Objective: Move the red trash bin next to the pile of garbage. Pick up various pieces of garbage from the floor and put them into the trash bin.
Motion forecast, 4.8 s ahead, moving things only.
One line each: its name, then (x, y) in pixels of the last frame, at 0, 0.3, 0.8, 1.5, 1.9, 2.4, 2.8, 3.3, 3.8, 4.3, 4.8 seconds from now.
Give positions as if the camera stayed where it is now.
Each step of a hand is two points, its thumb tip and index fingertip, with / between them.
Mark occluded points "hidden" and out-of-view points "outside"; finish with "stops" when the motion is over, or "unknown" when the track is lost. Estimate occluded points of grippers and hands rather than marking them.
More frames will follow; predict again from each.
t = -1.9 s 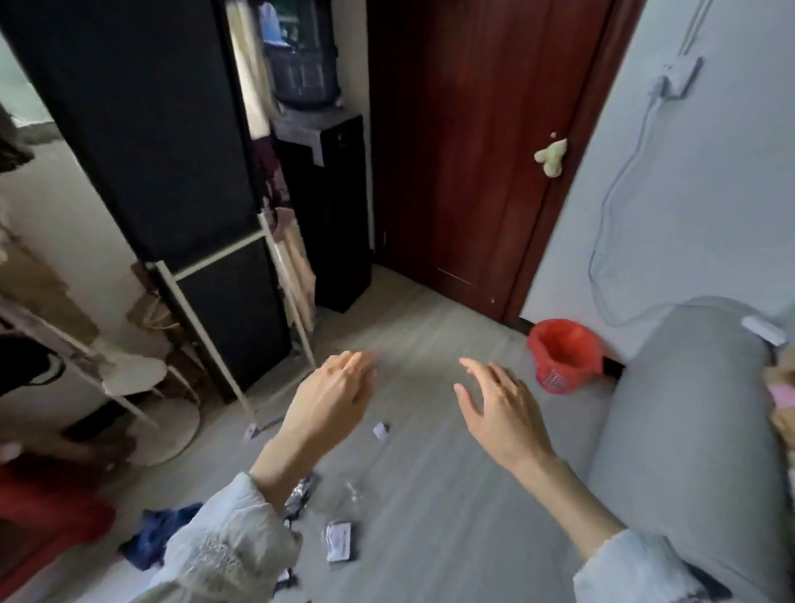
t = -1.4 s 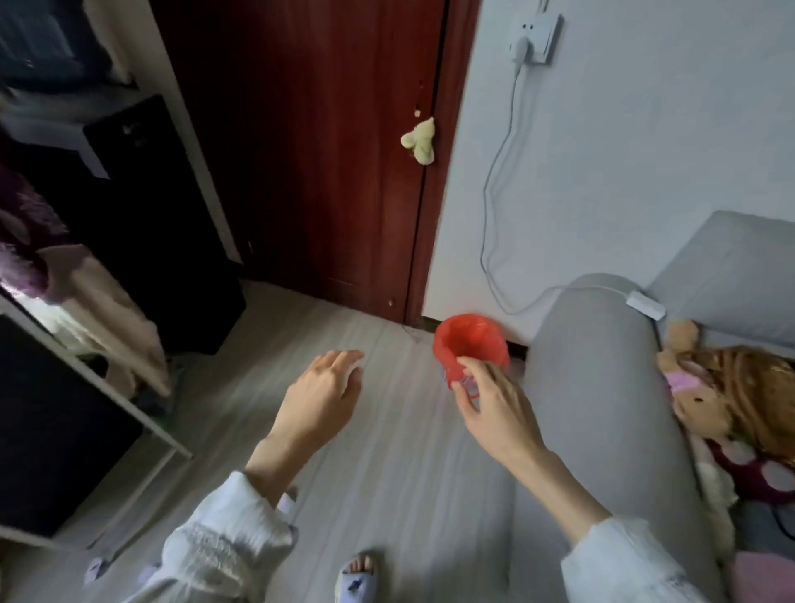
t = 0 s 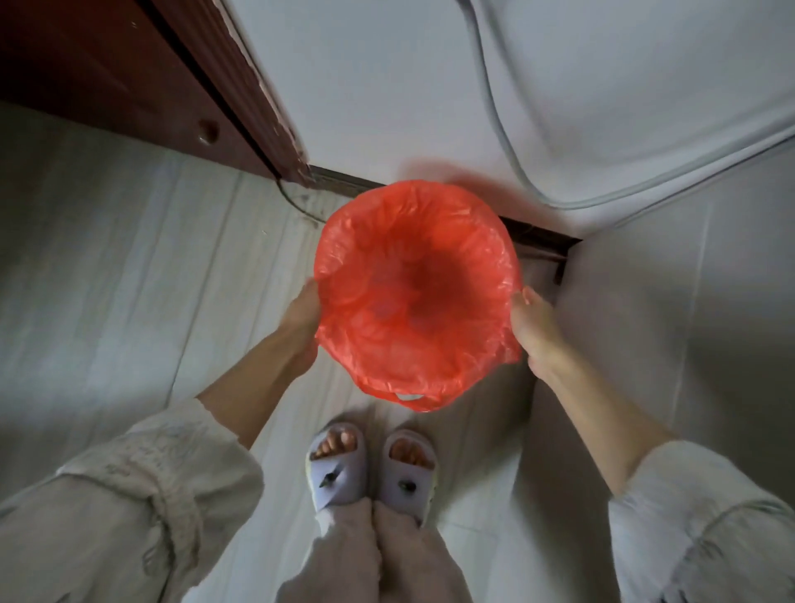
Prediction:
trash bin with red liner: (416, 293) (411, 299) outside hidden hidden hidden hidden hidden outside outside outside
left hand: (322, 274)/(338, 281) (284, 278)/(316, 284) unknown
right hand: (515, 294)/(505, 286) (524, 307)/(502, 305) outside unknown

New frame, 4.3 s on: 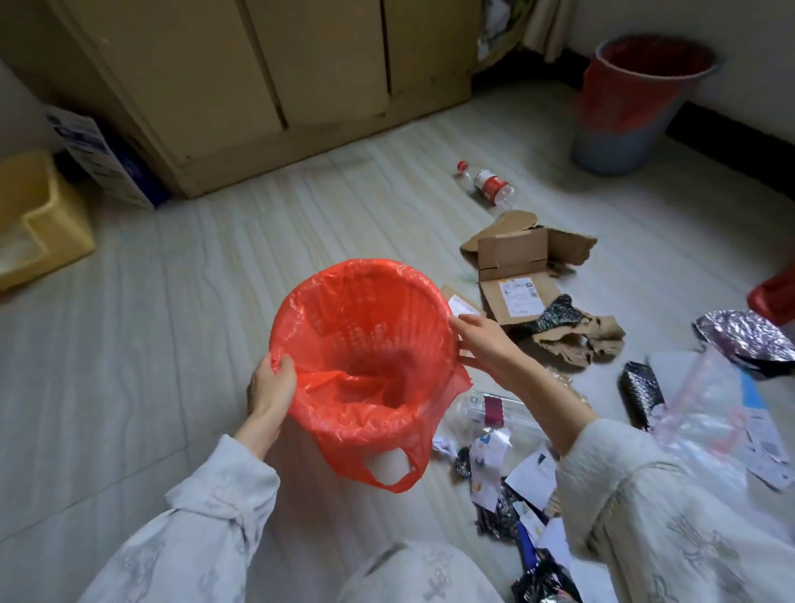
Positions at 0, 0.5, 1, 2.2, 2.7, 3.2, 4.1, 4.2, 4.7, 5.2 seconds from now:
white paper and cardboard scraps: hidden (541, 483) (541, 483) (517, 451) (446, 346) (351, 344) (358, 361) stops
torn white paper pieces: hidden (578, 442) (578, 442) (592, 477) (572, 368) (388, 341) (371, 384) stops
small black bubble wrap scrap: hidden hidden hidden hidden (470, 473) (470, 473) (470, 473) (470, 473) (458, 501) (531, 448)
crumpled black bubble wrap: hidden hidden (506, 508) (506, 508) (506, 508) (506, 508) (506, 508) (506, 508) (520, 504) (595, 432)
left hand: (284, 355)/(286, 355) (412, 371)/(419, 336) (527, 480)/(543, 443) (494, 465)/(527, 452) (441, 372)/(461, 349) (355, 357)/(347, 320) (469, 480)/(475, 445) (469, 480)/(474, 443) (445, 490)/(462, 479) (496, 441)/(530, 423)
right hand: (445, 315)/(443, 327) (588, 413)/(575, 411) (594, 477)/(603, 459) (621, 505)/(611, 464) (585, 386)/(575, 353) (409, 359)/(407, 315) (522, 506)/(546, 478) (504, 513)/(542, 481) (548, 526)/(536, 503) (619, 460)/(605, 419)

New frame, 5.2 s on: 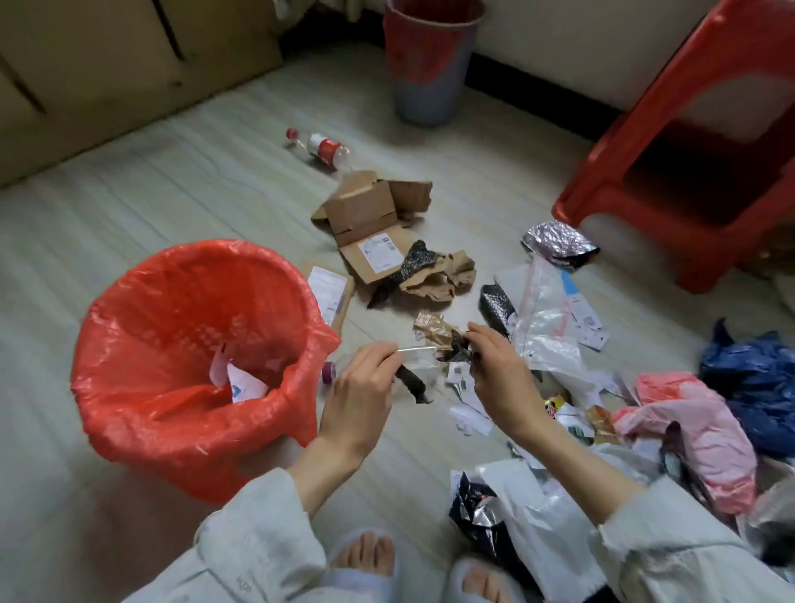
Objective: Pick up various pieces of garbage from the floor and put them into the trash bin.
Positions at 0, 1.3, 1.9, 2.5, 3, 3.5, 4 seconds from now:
small black bubble wrap scrap: (411, 383) (247, 383) hidden hidden hidden hidden hidden
crumpled black bubble wrap: (460, 347) (276, 344) stops
bunch of torn white labels: (467, 395) (467, 395) (467, 395) (467, 406) (478, 418) (475, 426) (459, 394)
small yellow and red snack wrapper: (555, 407) (555, 407) (555, 407) (524, 416) (500, 424) (497, 426) (504, 381)
crumpled brown packing tape: (434, 329) (434, 329) (434, 329) (434, 329) (434, 329) (457, 363) (459, 350)
left hand: (377, 389)/(403, 359) (402, 379)/(424, 349) (459, 404)/(479, 366) (458, 418)/(451, 399) (465, 439)/(484, 412) (445, 433)/(450, 427) (436, 404)/(448, 391)
right hand: (483, 363)/(464, 333) (454, 380)/(454, 343) (493, 415)/(505, 377) (494, 437)/(508, 400) (532, 434)/(513, 395) (519, 453)/(510, 412) (535, 392)/(518, 356)

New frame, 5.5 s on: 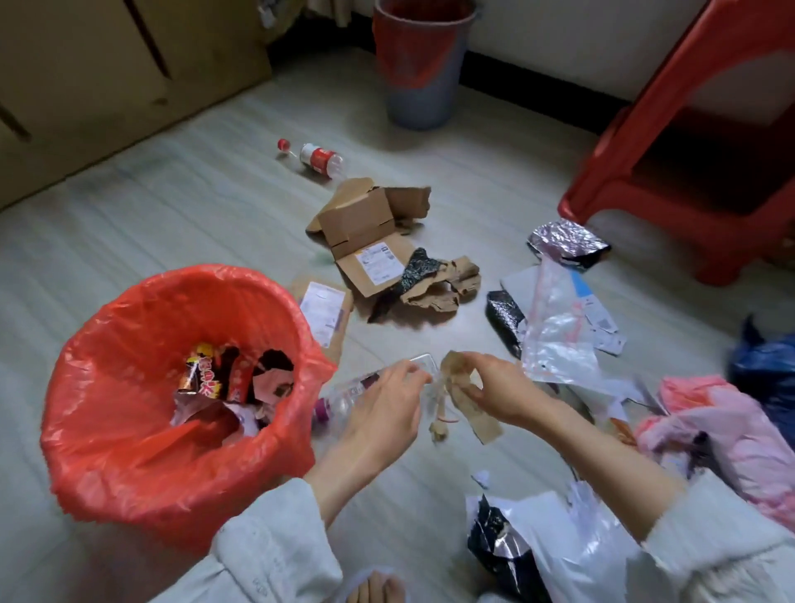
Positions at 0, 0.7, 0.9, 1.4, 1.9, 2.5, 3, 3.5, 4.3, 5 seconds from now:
crumpled brown packing tape: (462, 395) (469, 395) (486, 403) (451, 365) (432, 379) (499, 446) (514, 460) (397, 328) (242, 392) (242, 392)
tiny white paper scrap: (481, 479) (481, 479) (481, 479) (481, 479) (481, 479) (482, 476) (439, 427) (375, 354) hidden hidden
white plastic mailer bag: (578, 541) (578, 541) (578, 541) (578, 541) (578, 541) (578, 541) (578, 541) (578, 541) (578, 541) (616, 563)
left hand: (409, 398)/(427, 375) (444, 445)/(449, 434) (445, 441)/(449, 435) (420, 403)/(426, 403) (401, 413)/(416, 409) (473, 466)/(482, 458) (467, 493)/(472, 488) (363, 355)/(367, 352) (364, 377)/(382, 348) (616, 576)/(621, 529)
right hand: (461, 379)/(453, 354) (481, 419)/(473, 408) (503, 440)/(494, 421) (465, 381)/(456, 365) (440, 369)/(422, 345) (526, 475)/(522, 453) (533, 484)/(534, 463) (404, 325)/(400, 324) (422, 404)/(425, 380) (683, 592)/(687, 529)

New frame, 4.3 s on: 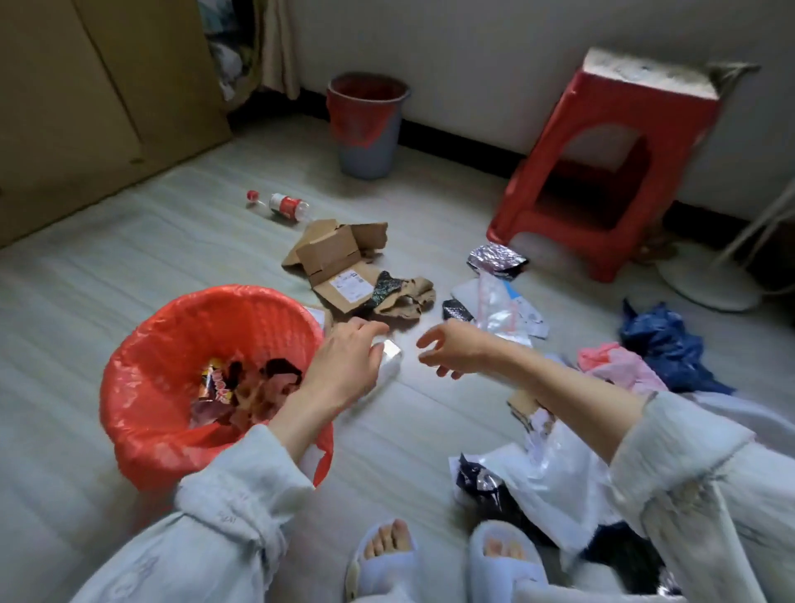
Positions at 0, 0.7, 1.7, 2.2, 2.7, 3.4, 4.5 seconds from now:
white plastic mailer bag: (553, 485) (571, 483) (527, 458) (499, 427) (502, 444) (494, 343) (245, 399)
black foil pouch: hidden (657, 542) (657, 542) (657, 542) (640, 559) (625, 405) (324, 315)
left hand: (379, 337)/(387, 320) (565, 475)/(565, 446) (501, 470)/(528, 453) (472, 442)/(500, 416) (475, 453)/(504, 431) (469, 357)/(479, 335) (296, 419)/(282, 394)
right hand: (420, 354)/(417, 344) (608, 476)/(607, 438) (574, 479)/(557, 451) (605, 521)/(658, 497) (645, 554)/(641, 514) (637, 385)/(625, 375) (345, 295)/(345, 289)

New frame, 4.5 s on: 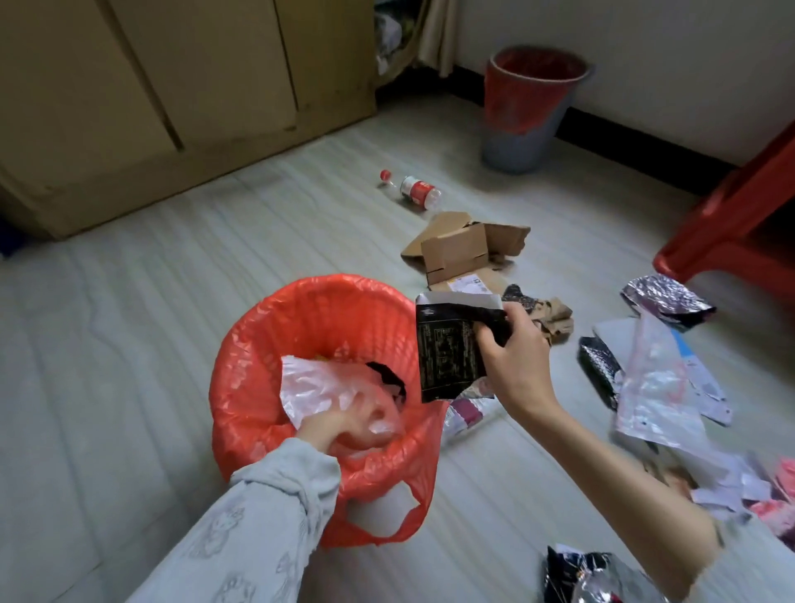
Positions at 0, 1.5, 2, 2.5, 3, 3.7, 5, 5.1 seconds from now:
white plastic mailer bag: (338, 395) (318, 390) stops
black foil pouch: (455, 344) (374, 407) (366, 397) stops
black and orange foil snack bag: (596, 579) (596, 579) (596, 579) (596, 579) outside (615, 562) (527, 505) (521, 512)
left hand: (385, 438)/(375, 402) (339, 372)/(337, 316) (742, 436)/(747, 402) outside/(625, 531) (621, 590)/(614, 589) (659, 549)/(660, 544) (573, 478)/(571, 469) (567, 484)/(565, 476)
right hand: (483, 321)/(483, 312) (409, 387)/(412, 413) outside/(787, 495) outside/(763, 589) outside outside outside outside

